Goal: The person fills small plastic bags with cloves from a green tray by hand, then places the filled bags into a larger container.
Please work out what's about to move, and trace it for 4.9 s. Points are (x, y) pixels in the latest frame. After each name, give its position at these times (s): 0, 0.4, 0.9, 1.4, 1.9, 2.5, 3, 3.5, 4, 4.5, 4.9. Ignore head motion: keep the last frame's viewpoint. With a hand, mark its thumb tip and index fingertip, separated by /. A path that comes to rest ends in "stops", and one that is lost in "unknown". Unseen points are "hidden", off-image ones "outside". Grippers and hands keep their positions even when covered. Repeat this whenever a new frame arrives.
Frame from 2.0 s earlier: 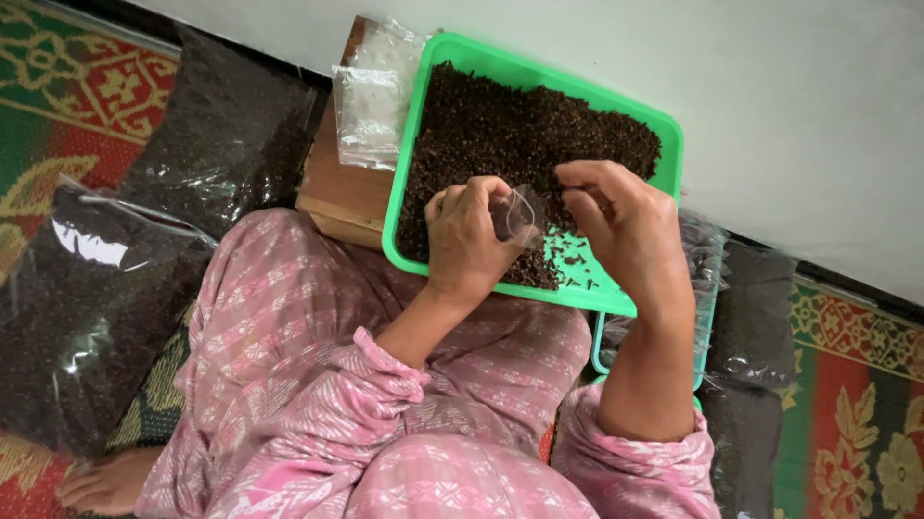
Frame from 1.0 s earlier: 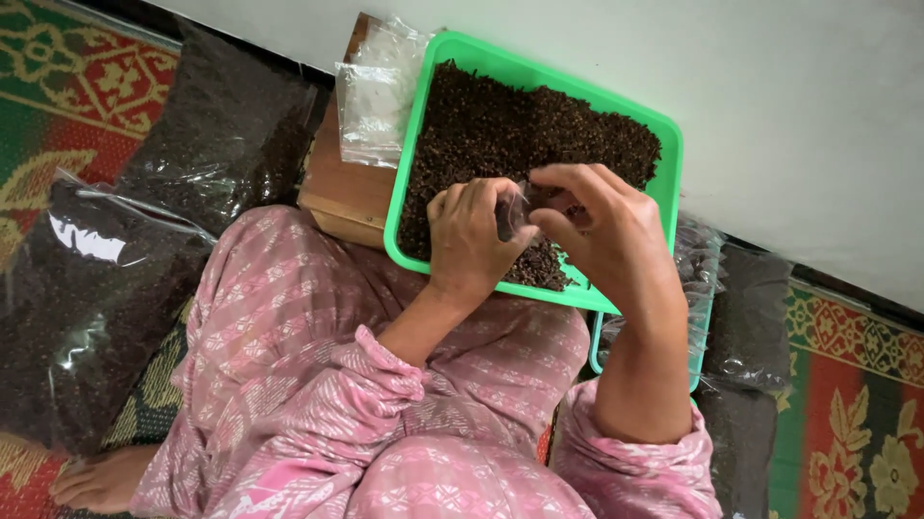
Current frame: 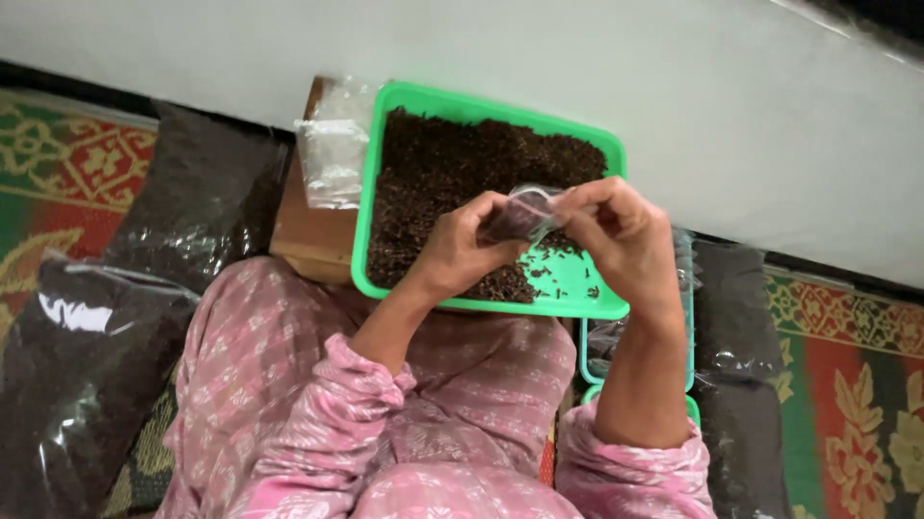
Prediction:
small clear zip bag: (521, 216) (555, 234) (681, 217) (630, 230) hidden hidden hidden hidden hidden hidden hidden
small clear zip bag: (331, 164) (331, 164) (331, 164) (331, 164) (331, 164) (331, 164) (327, 171) (315, 172) (490, 229) stops
left hand: (527, 250)/(521, 212) (555, 231)/(557, 228) (551, 259)/(559, 235) (547, 259)/(560, 239) (534, 264)/(549, 253) (302, 212)/(307, 197) (327, 211)/(318, 223) (303, 190)/(296, 192) (468, 217)/(473, 189) (506, 231)/(491, 224) (508, 247)/(482, 240)
right hand: (556, 214)/(560, 207) (558, 240)/(561, 219) (698, 207)/(701, 209) (639, 229)/(638, 231) (680, 221)/(683, 198) (557, 252)/(547, 242) (555, 253)/(545, 243) (554, 246)/(552, 229) (501, 216)/(493, 215) (525, 221)/(522, 206) (526, 247)/(522, 221)

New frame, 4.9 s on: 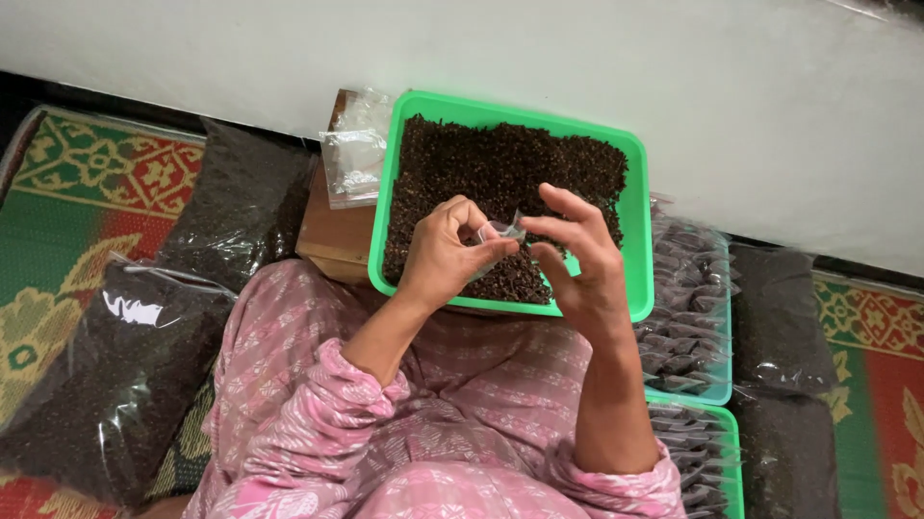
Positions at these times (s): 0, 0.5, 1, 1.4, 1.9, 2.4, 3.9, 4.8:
small clear zip bag: (498, 236) (511, 231) (526, 225) (522, 221) (500, 226) (455, 209) (496, 197) (491, 198)
left hand: (517, 246)/(491, 240) (511, 246)/(502, 228) (495, 226)/(504, 229) (518, 262)/(502, 165) (526, 254)/(501, 201) (490, 215)/(453, 185) (505, 201)/(483, 184) (504, 200)/(481, 184)
right hand: (532, 245)/(526, 220) (531, 249)/(536, 240) (551, 238)/(560, 236) (533, 239)/(549, 231) (500, 246)/(512, 214) (517, 291)/(526, 239) (531, 210)/(523, 178) (531, 237)/(525, 217)

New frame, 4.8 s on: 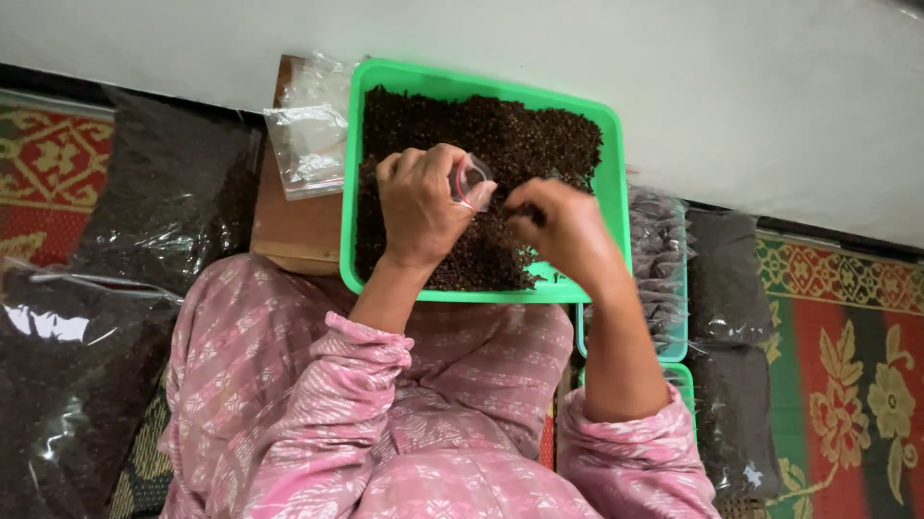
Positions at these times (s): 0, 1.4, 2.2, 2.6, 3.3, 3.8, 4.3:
small clear zip bag: (469, 183) (468, 184) (466, 183) (466, 186) (480, 173) (532, 181) (560, 206)
left hand: (485, 186)/(462, 170) (479, 187)/(459, 170) (478, 180)/(457, 168) (480, 183)/(457, 170) (506, 213)/(470, 145) (540, 219)/(530, 168) (559, 219)/(556, 193)
right hand: (514, 225)/(508, 204) (490, 219)/(483, 197) (457, 262)/(469, 208) (503, 217)/(503, 204) (501, 180)/(502, 172) (568, 177)/(569, 171) (574, 207)/(588, 168)

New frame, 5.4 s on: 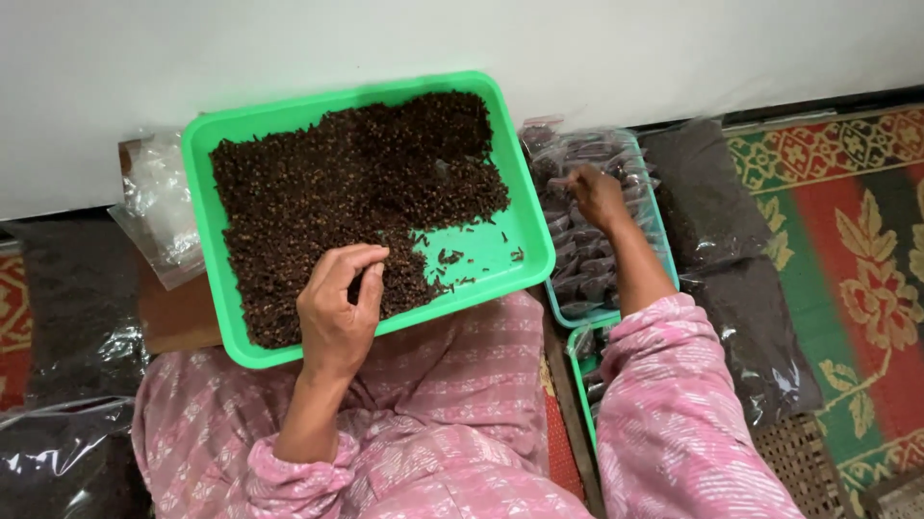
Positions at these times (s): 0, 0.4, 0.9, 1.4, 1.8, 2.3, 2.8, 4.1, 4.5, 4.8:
small clear zip bag: (159, 238) (159, 238) (159, 238) (159, 238) (168, 245) (183, 273) (318, 289) (328, 272) (334, 273) (331, 280)
left hand: (374, 263)/(384, 253) (375, 261)/(385, 252) (294, 285)/(297, 269) (194, 292)/(160, 273) (186, 283)/(171, 288) (135, 279)/(142, 278) (321, 289)/(320, 256) (294, 348)/(231, 248) (300, 275)/(307, 276) (304, 277)/(309, 290)
right hand: (571, 184)/(570, 181) (556, 177)/(554, 176) (526, 196)/(515, 193) (439, 257)/(428, 253) (435, 259)/(425, 252) (426, 250)/(414, 213) (341, 270)/(331, 205) (371, 262)/(377, 268) (366, 278)/(380, 272) (364, 278)/(369, 272)

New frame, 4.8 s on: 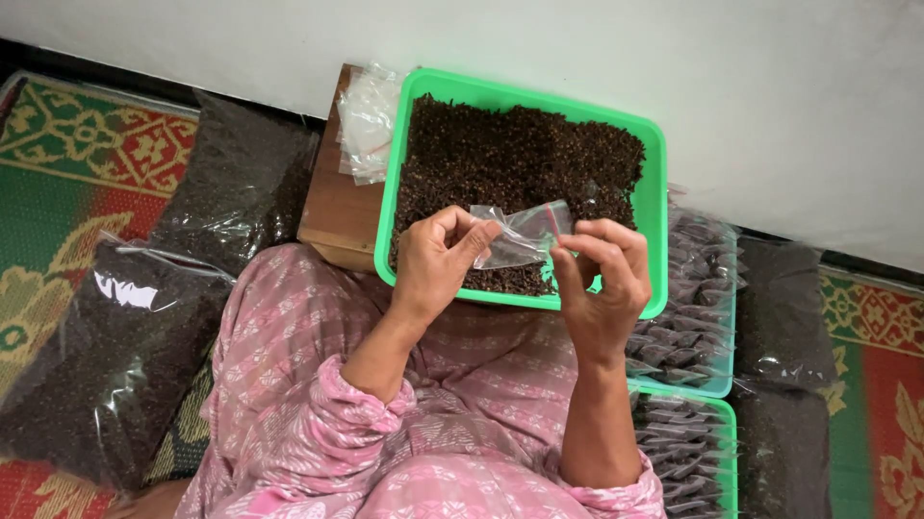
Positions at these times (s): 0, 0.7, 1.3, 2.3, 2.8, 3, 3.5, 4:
left hand: (499, 223)/(488, 236) (502, 231)/(489, 247) (507, 243)/(493, 247) (515, 232)/(508, 235) (520, 236)/(511, 242) (514, 242)/(515, 232) (512, 222)/(508, 252) (524, 232)/(514, 245)
right hand: (556, 243)/(565, 239) (550, 243)/(556, 222) (535, 261)/(534, 255) (555, 247)/(566, 224) (557, 247)/(550, 229) (549, 250)/(557, 225) (562, 251)/(560, 237) (552, 260)/(563, 226)

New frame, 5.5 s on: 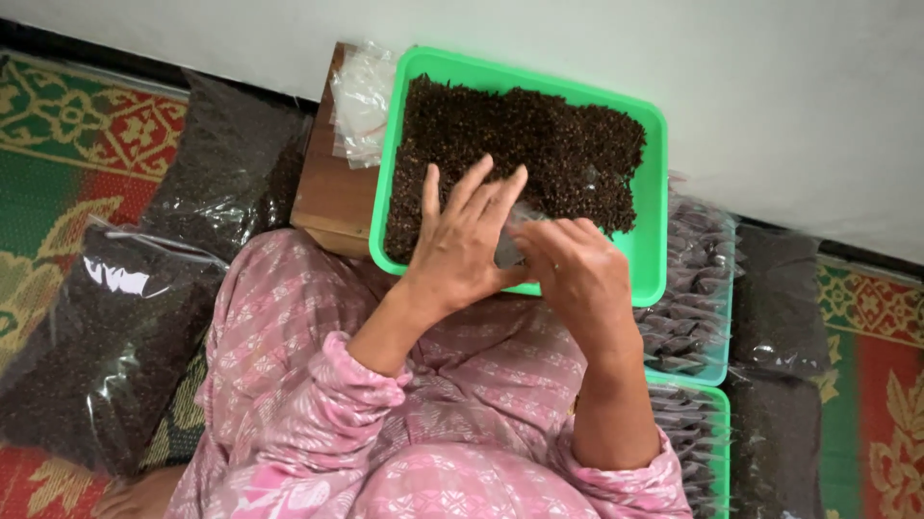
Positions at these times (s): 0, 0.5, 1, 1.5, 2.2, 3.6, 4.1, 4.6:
small clear zip bag: (515, 235) (479, 192) (464, 194) (478, 199) (476, 200) (480, 190) (478, 201) (482, 201)
left hand: (538, 270)/(522, 166) (503, 202)/(490, 157) (484, 202)/(468, 158) (499, 215)/(479, 180) (494, 206)/(478, 187) (503, 200)/(478, 149) (502, 209)/(481, 183) (500, 200)/(476, 184)
right hand: (515, 244)/(517, 235) (550, 241)/(559, 197) (527, 269)/(539, 222) (493, 229)/(497, 213) (494, 202)/(482, 175) (476, 211)/(488, 208) (503, 251)/(505, 202) (506, 248)/(506, 228)

